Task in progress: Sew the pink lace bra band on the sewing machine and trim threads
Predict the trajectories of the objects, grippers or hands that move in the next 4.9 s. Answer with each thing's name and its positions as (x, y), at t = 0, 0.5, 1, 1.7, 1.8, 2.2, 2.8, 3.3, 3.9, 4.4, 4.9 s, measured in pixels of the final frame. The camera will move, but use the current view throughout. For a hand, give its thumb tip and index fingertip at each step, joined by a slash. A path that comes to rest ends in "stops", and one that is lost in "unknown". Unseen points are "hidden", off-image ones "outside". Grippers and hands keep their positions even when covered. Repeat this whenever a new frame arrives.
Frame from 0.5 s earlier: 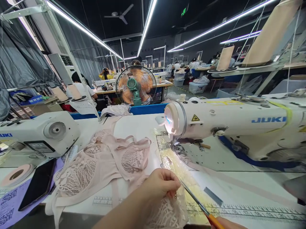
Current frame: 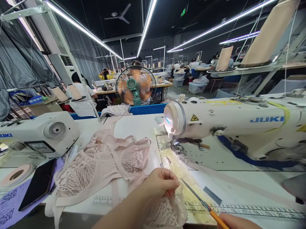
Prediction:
pink lace bra: (143, 180) (144, 179) (144, 183) (148, 185) stops
left hand: (181, 185)/(177, 185) (182, 183)/(176, 177) (178, 194)/(180, 183) outside outside outside outside outside outside outside outside

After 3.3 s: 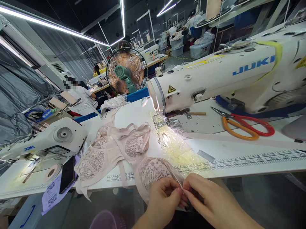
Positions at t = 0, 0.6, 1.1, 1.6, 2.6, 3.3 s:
left hand: (185, 187)/(180, 191) (186, 187)/(182, 193) (192, 192)/(187, 196) (187, 193)/(187, 196) (182, 197)/(182, 198) (177, 193)/(179, 190)
right hand: (187, 188)/(189, 197) (195, 194)/(200, 208) (190, 189)/(191, 200) (192, 189)/(193, 199) (196, 199)/(194, 207) (197, 193)/(195, 201)

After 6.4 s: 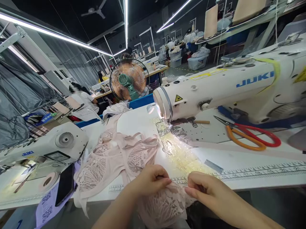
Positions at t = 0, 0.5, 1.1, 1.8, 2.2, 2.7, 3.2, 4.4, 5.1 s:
left hand: (170, 182)/(168, 184) (169, 170)/(164, 175) (165, 167)/(162, 171) (186, 183)/(186, 182) (185, 182)/(185, 180) (189, 178)/(185, 178) (189, 179)/(186, 179) (187, 177)/(187, 179) (182, 178)/(183, 177)
right hand: (187, 187)/(199, 196) (187, 183)/(197, 190) (190, 179)/(194, 185) (200, 181)/(199, 186) (204, 173)/(203, 180) (193, 175)/(192, 175) (193, 178)/(191, 184) (196, 184)/(201, 192) (194, 173)/(197, 181)

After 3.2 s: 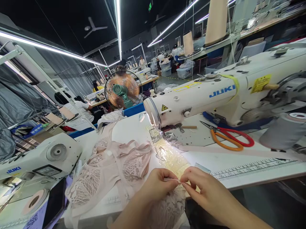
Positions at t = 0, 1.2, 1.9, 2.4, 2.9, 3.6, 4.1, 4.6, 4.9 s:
left hand: (180, 183)/(178, 185) (178, 182)/(179, 184) (174, 183)/(175, 182) (172, 181)/(171, 179) (172, 179)/(171, 177) (177, 179)/(172, 177) (177, 180)/(172, 177) (177, 181)/(175, 182) (177, 181)/(175, 182)
right hand: (183, 182)/(182, 189) (187, 188)/(191, 196) (185, 178)/(188, 185) (188, 183)/(190, 190) (184, 188)/(184, 197) (184, 181)/(183, 188) (190, 172)/(194, 181) (183, 176)/(184, 182) (184, 179)/(183, 184)

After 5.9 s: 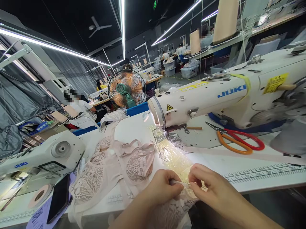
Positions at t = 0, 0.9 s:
right hand: (193, 182)/(197, 188) (188, 188)/(187, 194)

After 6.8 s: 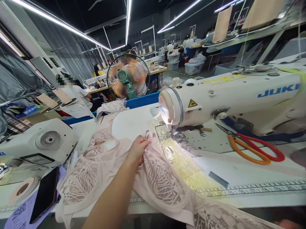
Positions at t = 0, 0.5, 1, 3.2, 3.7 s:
pink lace bra: (179, 194) (178, 190) (176, 185) (168, 223) (165, 219)

